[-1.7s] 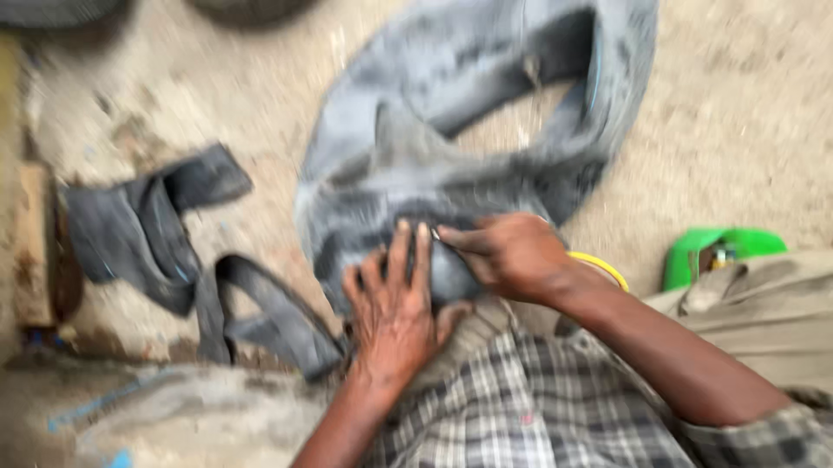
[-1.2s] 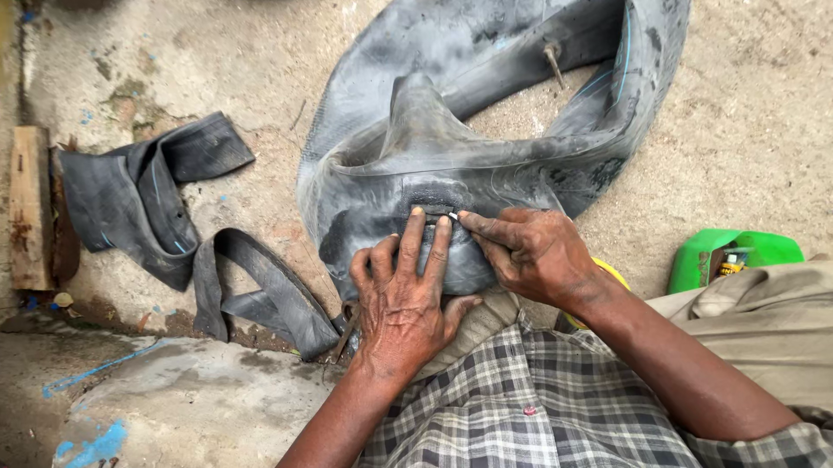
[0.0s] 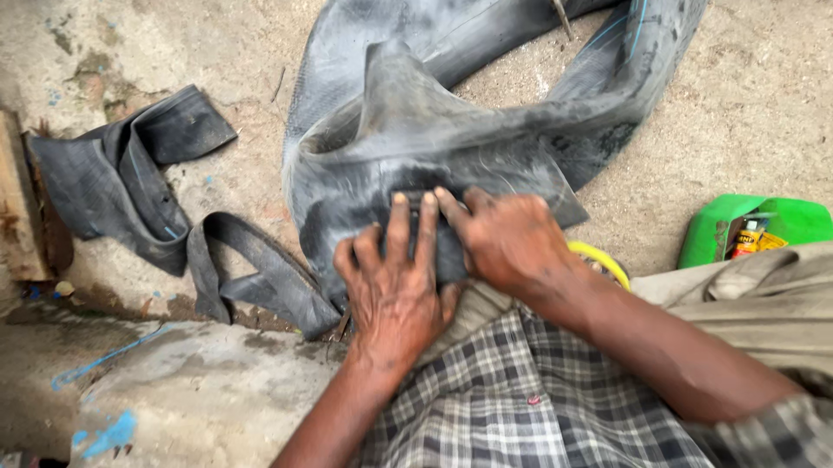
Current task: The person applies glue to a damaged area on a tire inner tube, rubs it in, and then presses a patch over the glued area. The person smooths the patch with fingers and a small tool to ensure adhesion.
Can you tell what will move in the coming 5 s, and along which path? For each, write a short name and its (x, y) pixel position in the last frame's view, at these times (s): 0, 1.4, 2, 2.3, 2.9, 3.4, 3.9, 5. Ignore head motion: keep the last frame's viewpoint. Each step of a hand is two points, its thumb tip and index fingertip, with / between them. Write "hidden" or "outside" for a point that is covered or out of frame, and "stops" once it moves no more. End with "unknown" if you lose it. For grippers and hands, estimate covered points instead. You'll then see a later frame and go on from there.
large gray rubber inner tube: (475, 133) (467, 123) (469, 132) (474, 125) (475, 126) (480, 127) (479, 126) (451, 107)
scissors with yellow-green handles: (575, 252) (590, 261) (612, 244) (608, 223) (593, 265) (587, 286) (600, 267) (584, 265)
left hand: (456, 286)/(427, 204) (472, 283)/(438, 203) (474, 289)/(441, 213) (466, 285)/(433, 204) (470, 285)/(437, 211) (466, 288)/(420, 197) (465, 291)/(413, 200) (420, 192)/(408, 181)
right hand: (474, 229)/(443, 189) (490, 199)/(468, 177) (502, 226)/(464, 188) (491, 214)/(454, 181) (488, 215)/(464, 193) (491, 221)/(471, 197) (485, 225)/(463, 201) (473, 215)/(448, 193)

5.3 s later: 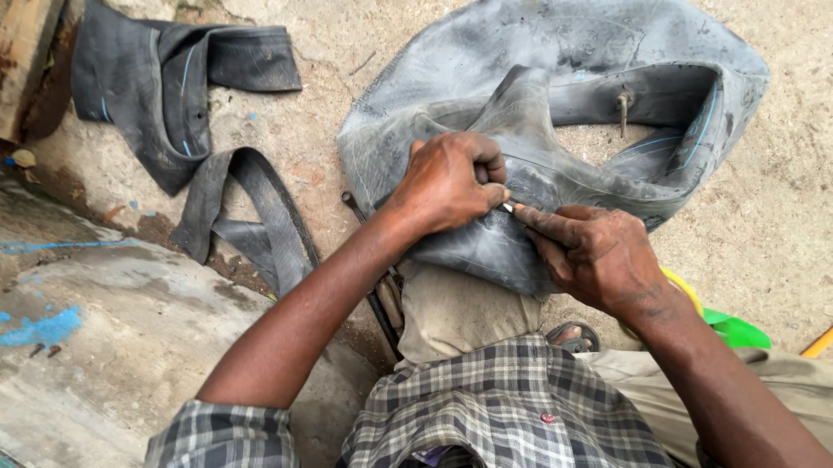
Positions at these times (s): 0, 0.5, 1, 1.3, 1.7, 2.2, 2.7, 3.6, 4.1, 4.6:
large gray rubber inner tube: (540, 140) (536, 144) (534, 143) (544, 130) (539, 131) (555, 133) (519, 144) (656, 79) outside outside
scissors with yellow-green handles: (657, 278) (675, 275) (634, 293) (673, 289) (668, 274) (700, 297) outside hidden hidden hidden
left hand: (502, 197)/(492, 189) (498, 191)/(499, 186) (503, 191)/(498, 178) (504, 183)/(500, 171) (502, 188)/(500, 173) (503, 193)/(494, 171) (411, 166)/(411, 159) outside unknown
right hand: (536, 238)/(518, 211) (547, 244)/(519, 213) (527, 236)/(510, 200) (550, 220)/(522, 187) (545, 231)/(513, 193) (624, 196)/(612, 157) outside (755, 271)/(798, 207) outside outside

